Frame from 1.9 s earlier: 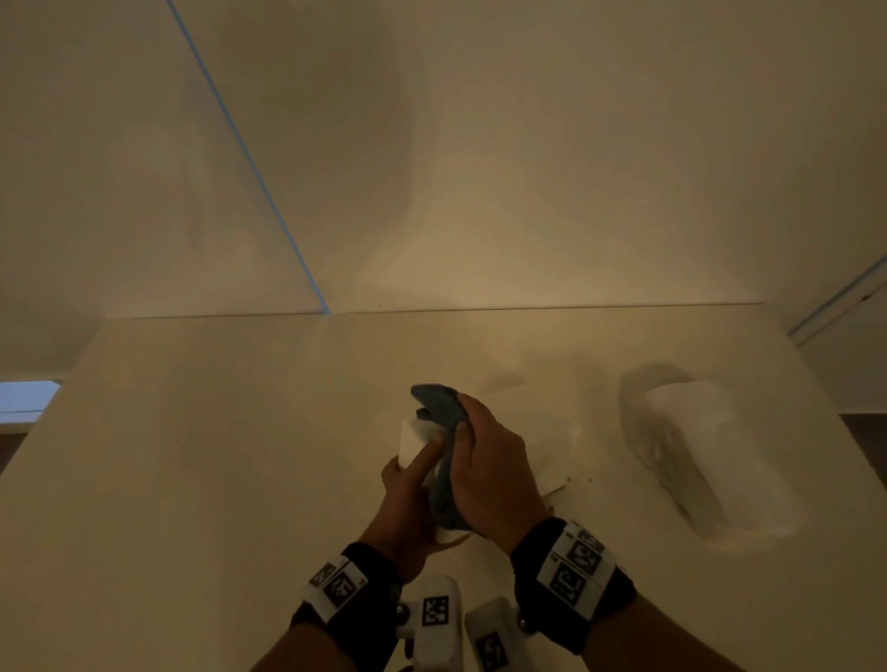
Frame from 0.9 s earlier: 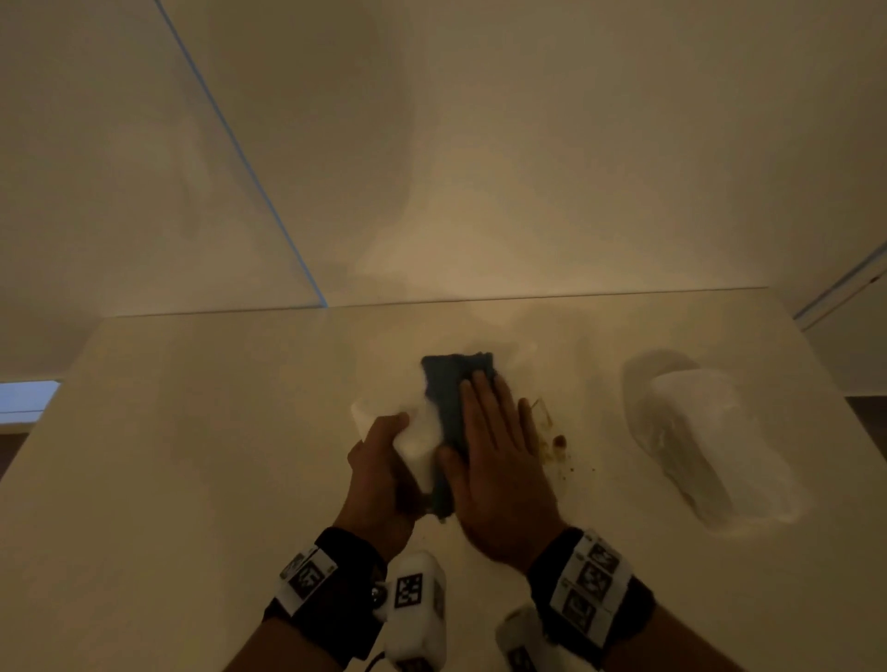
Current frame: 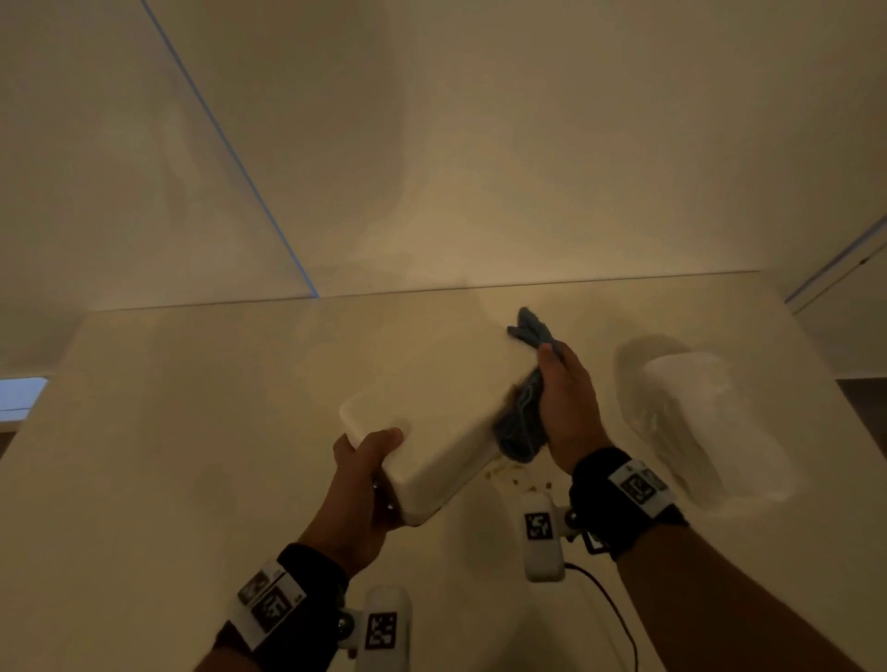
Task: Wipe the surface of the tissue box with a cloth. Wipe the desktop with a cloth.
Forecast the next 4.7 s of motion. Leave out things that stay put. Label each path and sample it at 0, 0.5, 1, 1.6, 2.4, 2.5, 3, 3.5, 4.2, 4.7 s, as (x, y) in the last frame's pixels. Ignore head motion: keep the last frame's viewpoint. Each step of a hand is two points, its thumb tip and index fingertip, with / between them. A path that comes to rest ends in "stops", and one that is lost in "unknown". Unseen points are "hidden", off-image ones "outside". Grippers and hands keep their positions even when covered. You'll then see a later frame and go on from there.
blue cloth: (527, 395) (392, 373) (405, 367) (568, 447) (405, 546) (472, 495) (376, 527) (553, 542) (434, 644) (467, 546)
white tissue box: (441, 416) (417, 431) (409, 416) (351, 435) (310, 438) (317, 442) (331, 443) (353, 449) (405, 410) (412, 400)
left hand: (399, 434)/(384, 418) (451, 463)/(389, 365) (449, 472)/(387, 367) (317, 472)/(283, 452) (254, 492)/(248, 456) (261, 496)/(252, 457) (283, 488)/(258, 452) (303, 491)/(274, 450) (361, 439)/(329, 401) (367, 443)/(332, 387)
right hand: (545, 346)/(526, 335) (415, 386)/(396, 366) (415, 378)/(403, 343) (557, 423)/(573, 402) (425, 584)/(404, 547) (486, 540)/(471, 499) (394, 551)/(371, 524) (585, 598)/(552, 545) (481, 598)/(452, 572) (498, 586)/(464, 545)

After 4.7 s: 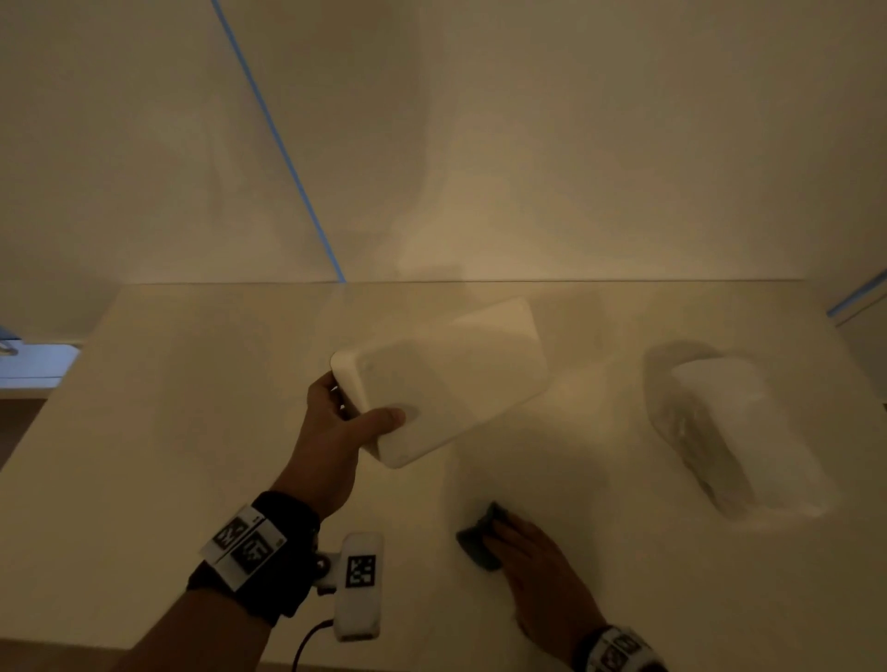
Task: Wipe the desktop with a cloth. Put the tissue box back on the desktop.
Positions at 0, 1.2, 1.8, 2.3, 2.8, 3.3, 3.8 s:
blue cloth: (482, 538) (525, 559) (525, 559) (528, 562) (375, 573) (339, 516) (359, 464)
white tissue box: (441, 381) (508, 439) (512, 430) (511, 420) stops
left hand: (395, 420)/(360, 364) (431, 416)/(428, 396) (431, 428)/(418, 419) (496, 530)/(489, 505) (337, 564)/(337, 556) (337, 565)/(329, 566) (386, 508)/(382, 470)
right hand: (512, 580)/(479, 536) (593, 433)/(585, 421) (593, 426)/(597, 415) (543, 597)/(568, 594) (422, 564)/(426, 547) (340, 435)/(338, 433) (415, 474)/(409, 469)

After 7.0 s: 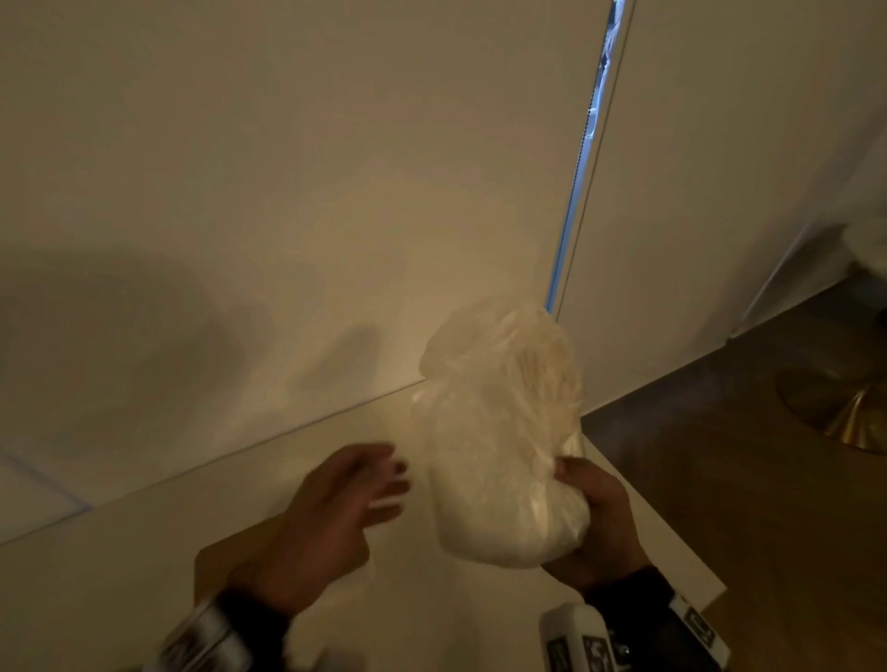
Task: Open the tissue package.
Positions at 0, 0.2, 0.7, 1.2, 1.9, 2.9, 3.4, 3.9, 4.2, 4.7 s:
pack of white tissues: hidden (484, 457) (438, 429) (414, 457) (392, 475) (410, 519) (410, 519) (411, 520) (425, 516) (439, 526)
clear plastic bag: hidden (482, 435) (438, 415) (438, 456) (407, 473) (422, 510) (415, 511) (407, 513) (407, 510) (428, 526)

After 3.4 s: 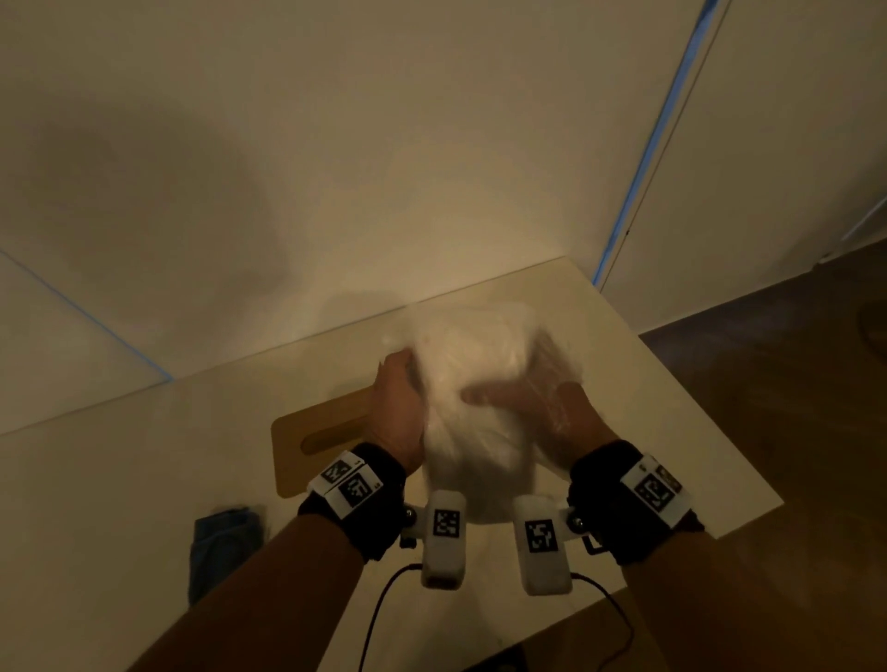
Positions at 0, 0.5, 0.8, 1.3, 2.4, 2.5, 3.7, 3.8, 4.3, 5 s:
pack of white tissues: (489, 404) (492, 404) (506, 401) (520, 411) (557, 407) (574, 392) (699, 346) (672, 361) (564, 384) (526, 401)
clear plastic bag: (494, 397) (487, 397) (481, 397) (510, 410) (519, 424) (538, 427) (529, 321) (528, 310) (547, 300) (547, 300)

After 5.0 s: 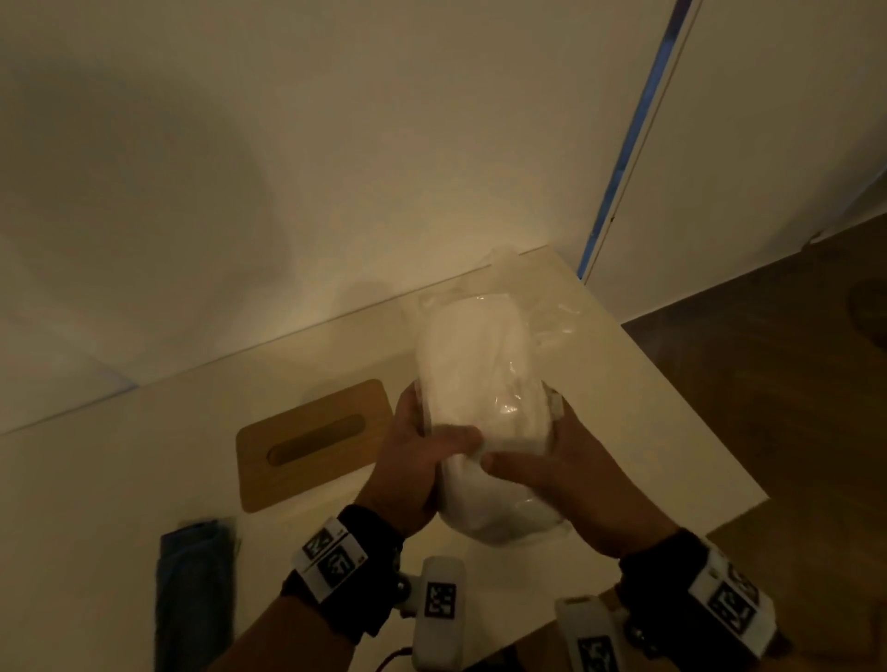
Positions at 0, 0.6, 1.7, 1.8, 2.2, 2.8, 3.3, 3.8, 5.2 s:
pack of white tissues: (485, 413) (499, 495) (446, 401) (452, 409) (468, 421) (482, 451) (477, 426) (489, 455) (541, 455)
left hand: (482, 436)/(453, 378) (454, 380)/(476, 382) (445, 409)/(441, 382) (448, 419)/(446, 389) (471, 436)/(458, 389) (482, 472)/(474, 404) (482, 440)/(486, 393) (445, 339)/(453, 344) (477, 456)/(486, 454)
right hand: (482, 460)/(507, 378) (576, 444)/(492, 371) (571, 394)/(560, 379) (560, 411)/(553, 391) (483, 393)/(500, 388) (493, 427)/(487, 405) (482, 421)/(481, 377) (497, 460)/(488, 401) (540, 448)/(550, 439)

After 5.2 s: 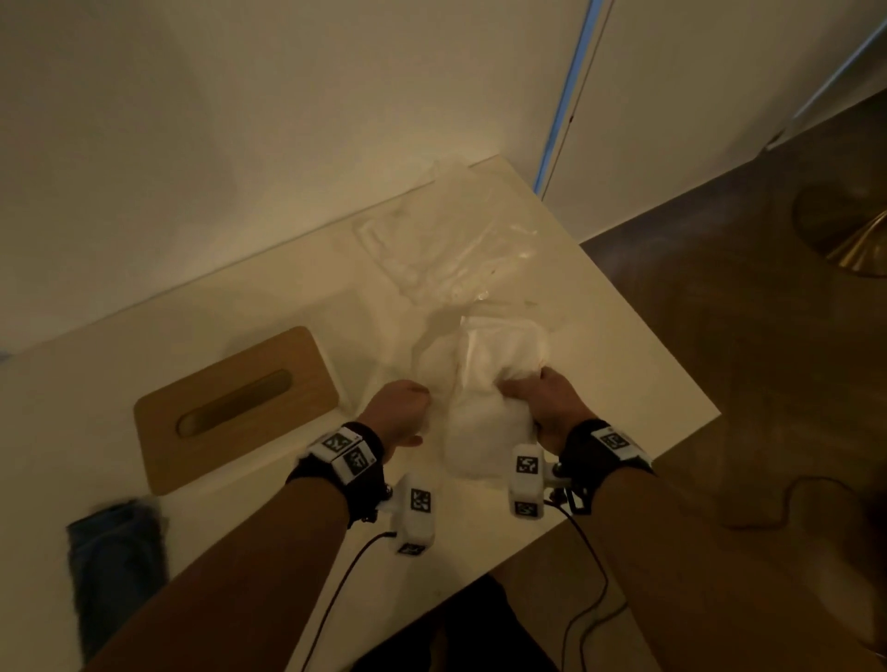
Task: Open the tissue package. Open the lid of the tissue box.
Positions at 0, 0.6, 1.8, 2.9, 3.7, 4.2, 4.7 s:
slotted wooden lid: (236, 406) (236, 406) (255, 399) (150, 363) (301, 507) stops
pack of white tissues: (495, 395) (494, 396) (459, 399) stops
left hand: (426, 402)/(436, 398) (394, 435)/(395, 426) (214, 504)/(119, 412) (163, 496)/(79, 423) (212, 547)/(188, 524) (216, 565)/(219, 533) (212, 568)/(213, 535)
right hand: (494, 387)/(505, 375) (506, 381)/(537, 366) (197, 481)/(190, 454) (86, 467)/(105, 404) (366, 479)/(363, 484) stops

